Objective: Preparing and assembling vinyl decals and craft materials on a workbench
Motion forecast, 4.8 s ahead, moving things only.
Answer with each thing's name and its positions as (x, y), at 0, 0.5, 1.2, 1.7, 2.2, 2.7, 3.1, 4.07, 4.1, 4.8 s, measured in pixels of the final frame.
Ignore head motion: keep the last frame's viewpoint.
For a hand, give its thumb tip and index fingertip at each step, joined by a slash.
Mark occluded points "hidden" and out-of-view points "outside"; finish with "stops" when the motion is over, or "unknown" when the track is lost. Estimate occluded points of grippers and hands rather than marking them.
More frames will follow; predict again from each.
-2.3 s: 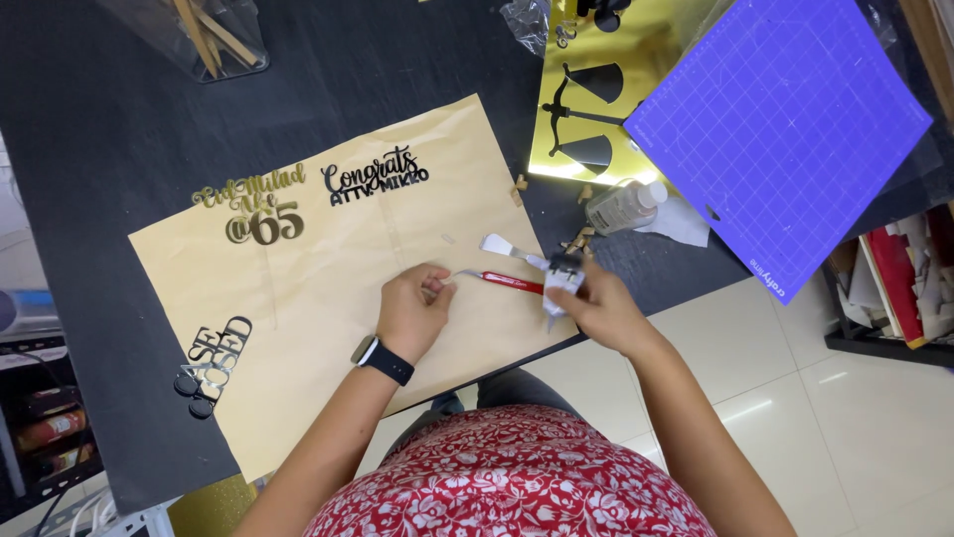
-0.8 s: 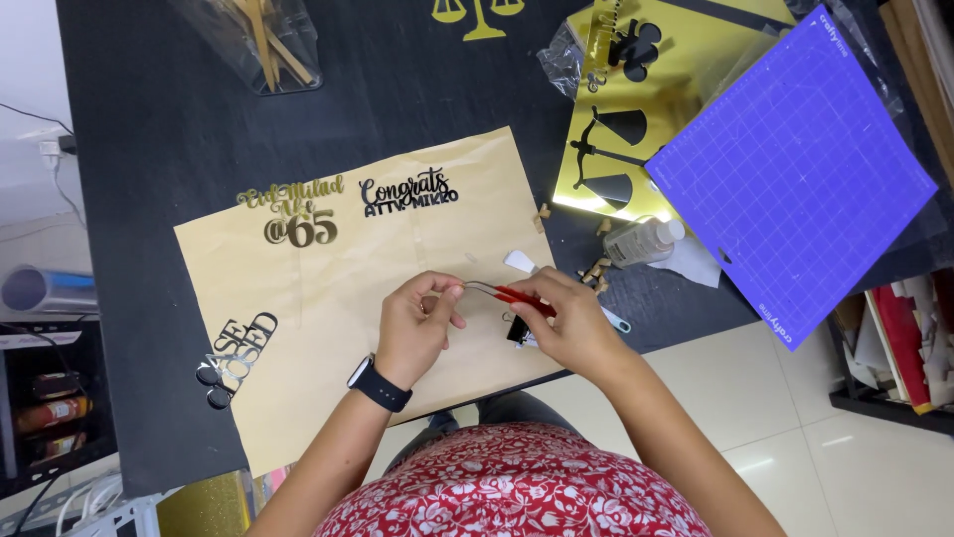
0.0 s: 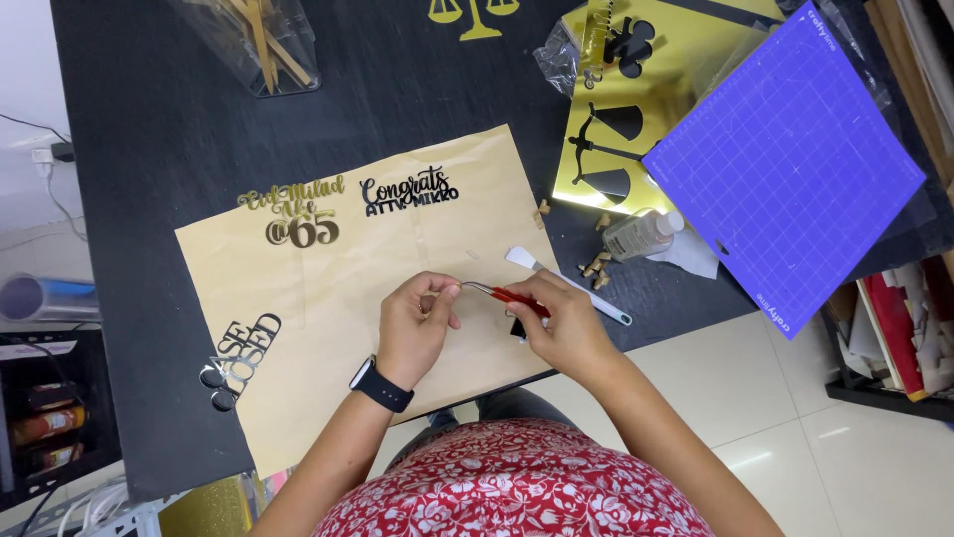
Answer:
red-handled curved tweezers: (510, 297) (448, 321) (451, 362) stops
glue tube with black binder clip: (519, 328) (519, 328) (546, 283) (496, 279) (488, 283) (490, 283) (490, 283) (487, 286) (487, 287) (497, 277)
tiny gold cutout piece: (458, 286) (444, 301) (453, 299) stops
left hand: (450, 287)/(457, 284) (451, 317)/(462, 320) (451, 337)/(456, 336) stops
right hand: (507, 303)/(504, 291) (462, 337)/(467, 342) (536, 293)/(546, 280) (495, 290)/(507, 281) (486, 293)/(498, 284) (487, 291)/(499, 285) (486, 290)/(499, 284) (479, 291)/(493, 289) (479, 291)/(492, 289) (494, 278)/(507, 279)

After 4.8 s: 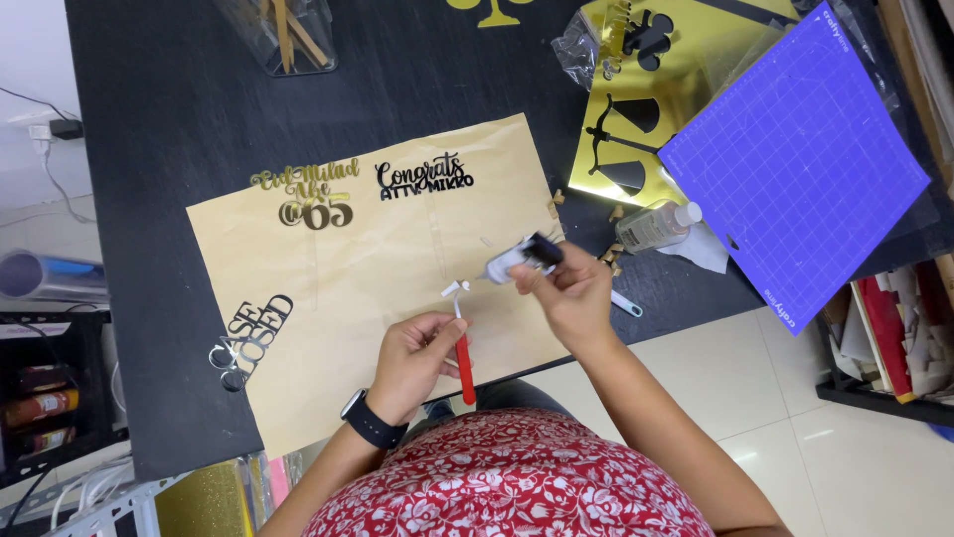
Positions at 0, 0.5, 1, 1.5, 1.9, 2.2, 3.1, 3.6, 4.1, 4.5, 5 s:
red-handled curved tweezers: (462, 351) (406, 349) (407, 371) (418, 375) (420, 374) (421, 374) (423, 374) (426, 374) (426, 375) (440, 343) (487, 311)
glue tube with black binder clip: (517, 260) (414, 308) (400, 332) (412, 333) (415, 332) (418, 332) (420, 332) (422, 332) (422, 333) (422, 302) (483, 263)
small white glue cap: (449, 288) (449, 288) (446, 282) (431, 279) (433, 281) (434, 283) (438, 281) (441, 280) (432, 306) (421, 267) (477, 225)
tiny gold cutout piece: (465, 285) (375, 286) (391, 318) (405, 318) (408, 319) (410, 319) (412, 319) (415, 319) hidden hidden hidden
left hand: (462, 324)/(468, 324) (384, 324)/(404, 326) (400, 348)/(416, 349) (409, 351)/(424, 351) (410, 350)/(424, 352) (413, 352)/(428, 352) (415, 350)/(430, 350) (418, 351)/(432, 351) (422, 352)/(432, 354) (427, 320)/(439, 316) (471, 284)/(484, 281)
right hand: (511, 263)/(524, 265) (448, 328)/(419, 329) (448, 279)/(435, 271) (436, 274)/(422, 261) (438, 276)/(425, 264) (440, 279)/(427, 267) (444, 275)/(430, 265) (446, 275)/(432, 264) (436, 298)/(422, 288) (452, 328)/(435, 298) (490, 265)/(485, 253)

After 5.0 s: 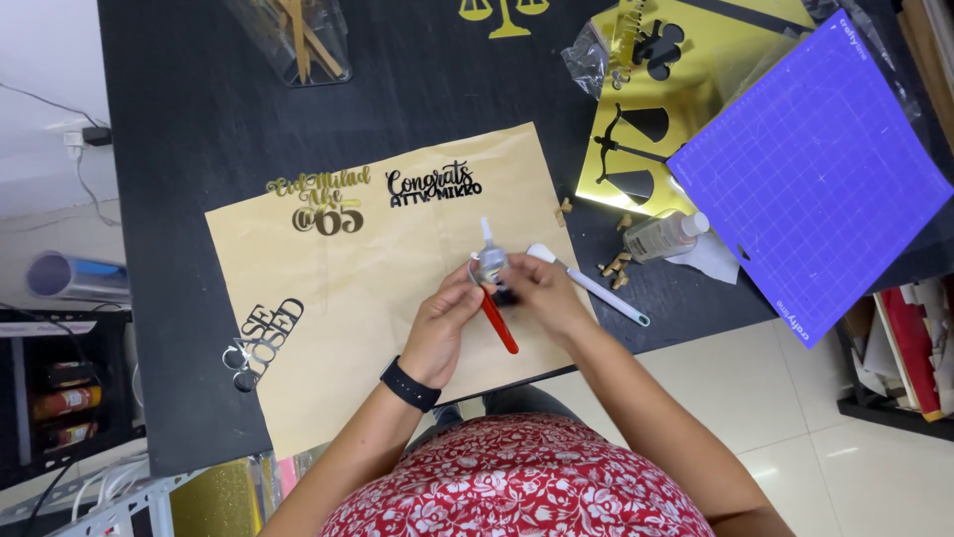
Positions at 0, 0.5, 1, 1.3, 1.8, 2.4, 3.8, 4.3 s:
red-handled curved tweezers: (495, 315) (510, 317) (604, 321) (600, 330) (568, 324) (546, 324) (558, 311) (525, 312)
glue tube with black binder clip: (492, 267) (560, 245) stops
small white glue cap: (486, 230) (539, 204) stops
tiny gold cutout piece: hidden (488, 263) (553, 283) (583, 292) (534, 313) (504, 316) (503, 317) hidden
left hand: (479, 287)/(492, 285) (500, 294)/(517, 290) (513, 320)/(511, 304) (513, 320)/(511, 317) (504, 313)/(513, 302) (494, 318)/(506, 308) stops
right hand: (499, 269)/(495, 257) (525, 290)/(503, 306) (605, 313)/(596, 307) (600, 329)/(596, 321) (574, 334)/(573, 323) (552, 327)/(550, 318) (531, 322)/(534, 316) (506, 320)/(505, 320)

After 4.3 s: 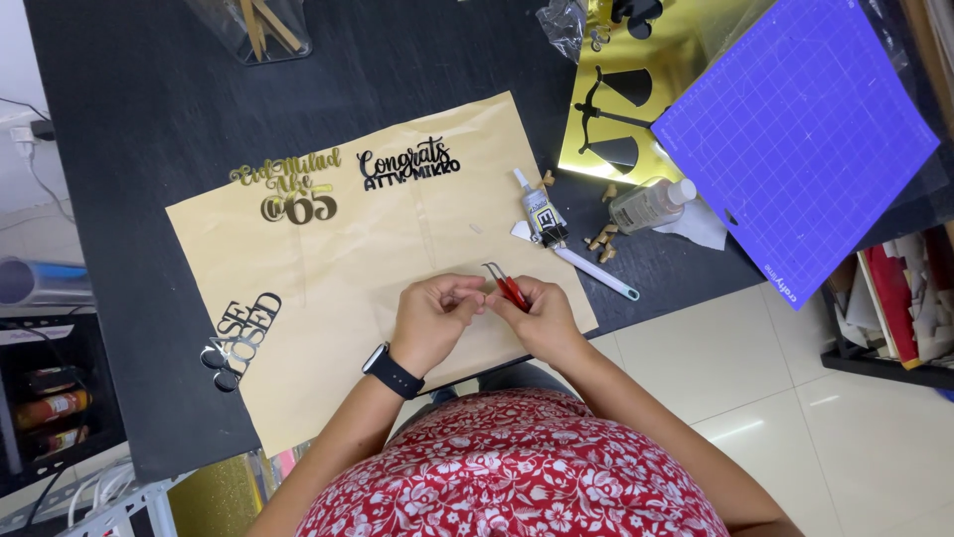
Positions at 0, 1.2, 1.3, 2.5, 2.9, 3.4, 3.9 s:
red-handled curved tweezers: (510, 289) (513, 281) (515, 279) (531, 276) stops
purple cutting mat: (794, 140) (794, 140) (794, 140) (790, 135) (778, 97) (810, 105) outside
gold foil sheet with cutouts: (647, 81) (647, 81) (647, 81) (654, 54) (651, 33) (650, 25) (591, 1)
clear plastic sheet: hidden hidden hidden hidden hidden (704, 18) (634, 27)
left hand: (477, 301)/(485, 283) (470, 299)/(470, 299) (468, 297)/(467, 297) (642, 143)/(613, 119) (721, 135)/(692, 138) (676, 82)/(668, 61) (580, 24)/(574, 9)
right hand: (490, 300)/(489, 299) (521, 291)/(516, 273) (524, 288)/(518, 268) (801, 267)/(810, 270) (761, 235)/(764, 232) (789, 239)/(796, 230) (921, 250)/(938, 227)

